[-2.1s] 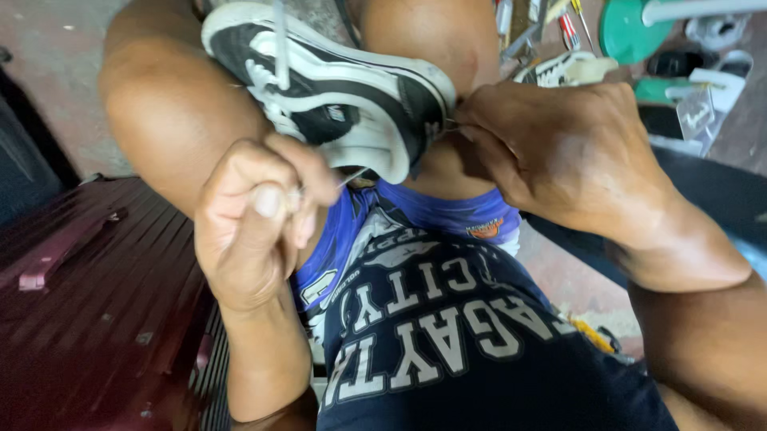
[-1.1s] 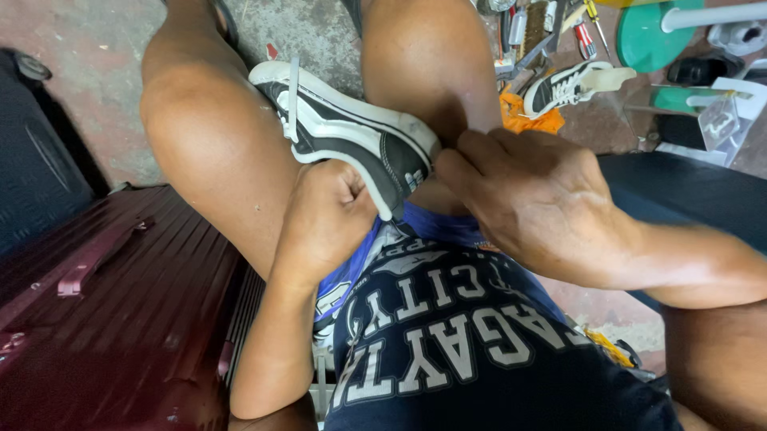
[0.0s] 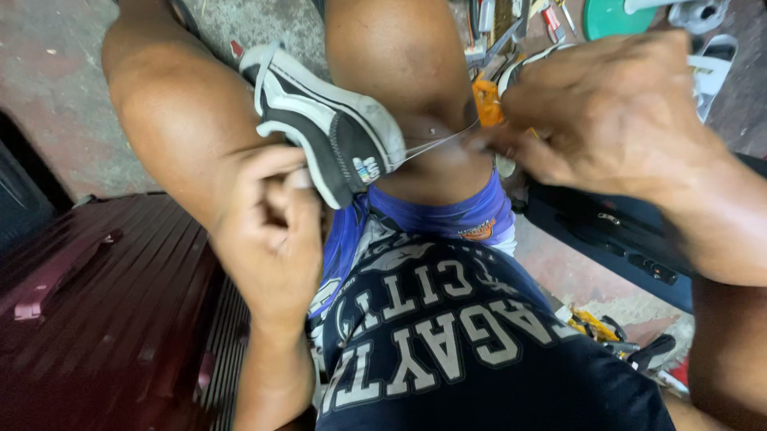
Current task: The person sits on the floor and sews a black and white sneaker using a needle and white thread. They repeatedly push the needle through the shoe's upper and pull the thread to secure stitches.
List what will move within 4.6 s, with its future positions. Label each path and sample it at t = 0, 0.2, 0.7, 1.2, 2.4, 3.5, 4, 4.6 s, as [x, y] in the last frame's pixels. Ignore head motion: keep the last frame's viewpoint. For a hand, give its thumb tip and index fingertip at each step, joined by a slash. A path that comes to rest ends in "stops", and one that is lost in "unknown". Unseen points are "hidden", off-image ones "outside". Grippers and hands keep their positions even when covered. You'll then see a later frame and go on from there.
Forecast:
black and white sneaker: [326, 122] [335, 112] [335, 112] [335, 112] [337, 127] [372, 107] [358, 114] [345, 120]
sewing awl needle with handle: [477, 125] [470, 133] [457, 171] [436, 181] [451, 159] [507, 116] [471, 136] [431, 103]
white thread: [431, 145] [421, 159] [364, 166] [397, 192] [427, 89] [241, 199] [465, 72] [414, 85]
left hand: [302, 168]/[300, 149] [342, 197]/[335, 178] [359, 185]/[340, 151] [418, 197]/[389, 121] [314, 170]/[320, 149] [191, 204]/[208, 211] [372, 149]/[365, 157] [365, 156]/[351, 169]
right hand: [497, 136]/[520, 112] [467, 164]/[513, 145] [424, 211]/[434, 139] [422, 205]/[427, 176] [424, 198]/[416, 112] [449, 146]/[459, 83] [415, 176]/[416, 96] [445, 103]/[399, 38]

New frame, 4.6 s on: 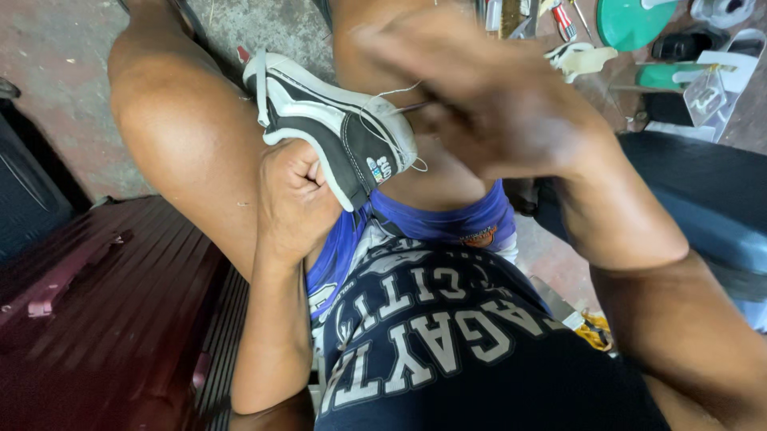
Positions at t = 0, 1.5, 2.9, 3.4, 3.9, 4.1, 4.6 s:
black and white sneaker: [336, 125] [322, 121] [305, 115] [308, 106] [301, 103] [295, 102] [271, 101]
sewing awl needle with handle: [415, 108] hidden hidden [390, 150] [389, 144] [385, 138] [390, 134]
white thread: [401, 90] [394, 53] [431, 125] [445, 114] [445, 114] [445, 114] hidden
left hand: [355, 160]/[342, 172] [347, 158]/[350, 154] [344, 171]/[340, 152] [350, 167]/[343, 149] [352, 165]/[348, 145] [345, 158]/[334, 133] [347, 154]/[343, 135]
right hand: [431, 107]/[378, 46] [403, 137]/[412, 153] [604, 45]/[578, 64] [420, 161]/[400, 139] [425, 161]/[401, 137] [429, 162]/[397, 134] [374, 180]/[414, 142]

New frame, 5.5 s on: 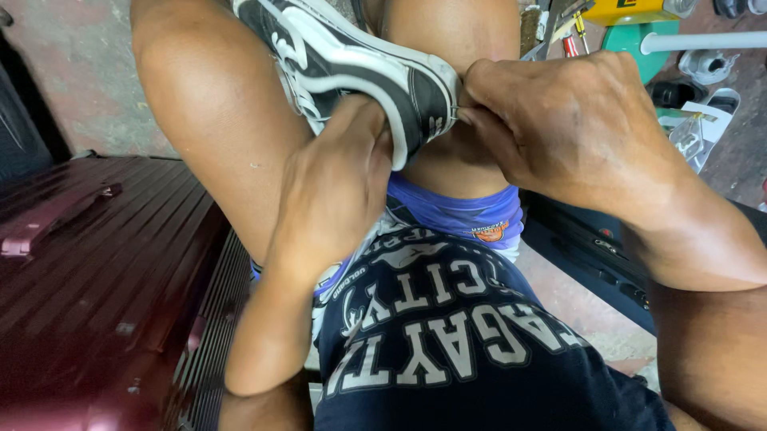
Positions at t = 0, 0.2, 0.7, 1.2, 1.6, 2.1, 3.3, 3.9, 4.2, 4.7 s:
black and white sneaker: [354, 72] [357, 65] [351, 71] [354, 78] [354, 69] [363, 78] [380, 58] stops
sewing awl needle with handle: [460, 110] [465, 109] hidden hidden hidden [472, 125] [453, 165] [497, 172] [489, 164] [474, 151]
white thread: hidden hidden hidden hidden hidden hidden [403, 135] [432, 179] [422, 146] [437, 178]
left hand: [381, 135]/[380, 113] [381, 137]/[380, 127] [351, 116]/[375, 121] [391, 148]/[401, 152] [387, 142]/[378, 160] [386, 145]/[388, 154] [400, 131]/[397, 130] [450, 170]/[447, 95] [452, 180]/[409, 81] [458, 179]/[415, 74]
right hand: [465, 115]/[494, 109] [469, 114]/[497, 105] [466, 124]/[469, 115] [470, 143]/[458, 130] [464, 160]/[473, 125] [457, 143]/[504, 122] [448, 196]/[457, 151] [490, 179]/[500, 164] [468, 149]/[460, 119] [531, 132]/[521, 92]

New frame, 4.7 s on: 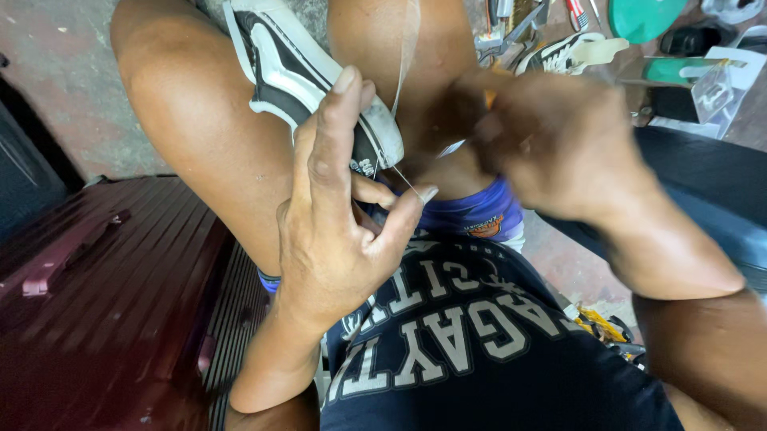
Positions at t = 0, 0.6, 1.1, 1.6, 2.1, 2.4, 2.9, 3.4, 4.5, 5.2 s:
black and white sneaker: [302, 81] [321, 95] [333, 88] [375, 76] [344, 72] [333, 59] [311, 82] [308, 100] [303, 123] [334, 104]
sewing awl needle with handle: [434, 154] [417, 139] [447, 116] [503, 102] [486, 159] [449, 179] [509, 76] [459, 116] [454, 144] [601, 108]
white thread: [407, 182] [403, 143] [241, 192] [475, 101] [452, 137] [437, 161] [426, 188] [421, 204] [407, 199] [497, 171]
left hand: [423, 183]/[346, 90] [331, 158]/[341, 131] [147, 214]/[160, 264] [335, 159]/[348, 118] [383, 170]/[379, 166] [367, 154]/[360, 145] [341, 174]/[331, 175] [348, 191]/[347, 182] [325, 205]/[322, 192] [353, 186]/[343, 173]
right hand: [501, 124]/[484, 85] [377, 191]/[373, 101] [395, 146]/[395, 83] [438, 132]/[452, 75] [413, 185]/[438, 122] [406, 193]/[427, 111] [480, 98]/[470, 48] [428, 127]/[427, 115] [446, 184]/[441, 170] [574, 172]/[566, 170]

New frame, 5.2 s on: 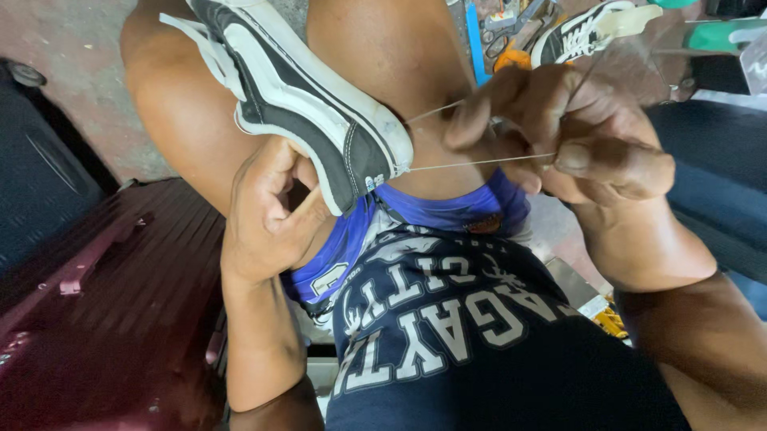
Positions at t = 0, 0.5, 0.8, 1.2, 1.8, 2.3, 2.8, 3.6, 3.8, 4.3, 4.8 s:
black and white sneaker: [306, 103] [305, 97] [303, 101] [294, 95] [285, 89] [286, 100] [293, 99] [284, 95] [282, 94] [273, 85] [277, 88]
sewing awl needle with handle: [578, 91] [471, 149] [520, 141] [442, 112] [391, 85] hidden hidden [382, 150] [380, 148] [388, 141] [385, 137]
white thread: [479, 162] [432, 157] [444, 154] [437, 147] [426, 137] [416, 128] [456, 109] [446, 103] stops
left hand: [338, 183]/[328, 170] [346, 170]/[323, 172] [343, 157]/[321, 178] [332, 167]/[308, 189] [334, 160]/[307, 188] [331, 161]/[318, 124] [336, 158]/[317, 135] [337, 159]/[324, 129] [336, 160]/[326, 128] [352, 158]/[323, 154] [361, 152]/[339, 148]
right hand: [553, 160]/[545, 158] [448, 159]/[453, 144] [482, 136]/[488, 160] [396, 139]/[417, 153] [330, 80]/[390, 107] [496, 73]/[500, 104] outside/[630, 20] [419, 162]/[391, 139] [425, 163]/[392, 141] [444, 166]/[405, 129] [432, 169]/[411, 142]

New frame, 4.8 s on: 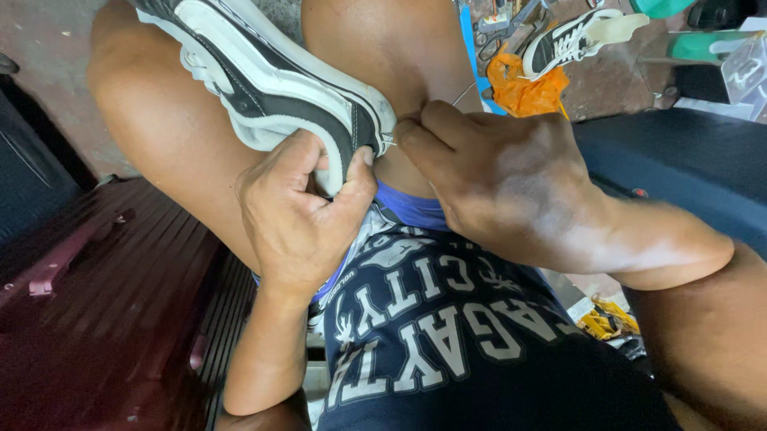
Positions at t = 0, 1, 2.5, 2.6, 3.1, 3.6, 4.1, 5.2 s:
black and white sneaker: [278, 84] [300, 80] [292, 85] [293, 83] [292, 79] [293, 89] stops
sewing awl needle with handle: [391, 138] [430, 117] hidden hidden [428, 131] [443, 139] [447, 155] [352, 209]
white thread: [465, 92] [437, 129] [421, 193] [418, 193] [425, 156] [402, 154] [351, 190] [317, 251]
left hand: [365, 154]/[342, 148] [370, 154]/[360, 138] [338, 154]/[325, 181] [339, 152]/[326, 177] [330, 149]/[332, 153] [357, 202]/[329, 185] [313, 196]/[290, 157] [384, 217]/[296, 183]
right hand: [439, 171]/[419, 144] [441, 128]/[444, 112] [423, 158]/[430, 141] [402, 160]/[428, 141] [441, 140]/[499, 143] [430, 166]/[482, 154] [424, 188]/[437, 142] [356, 218]/[321, 203]

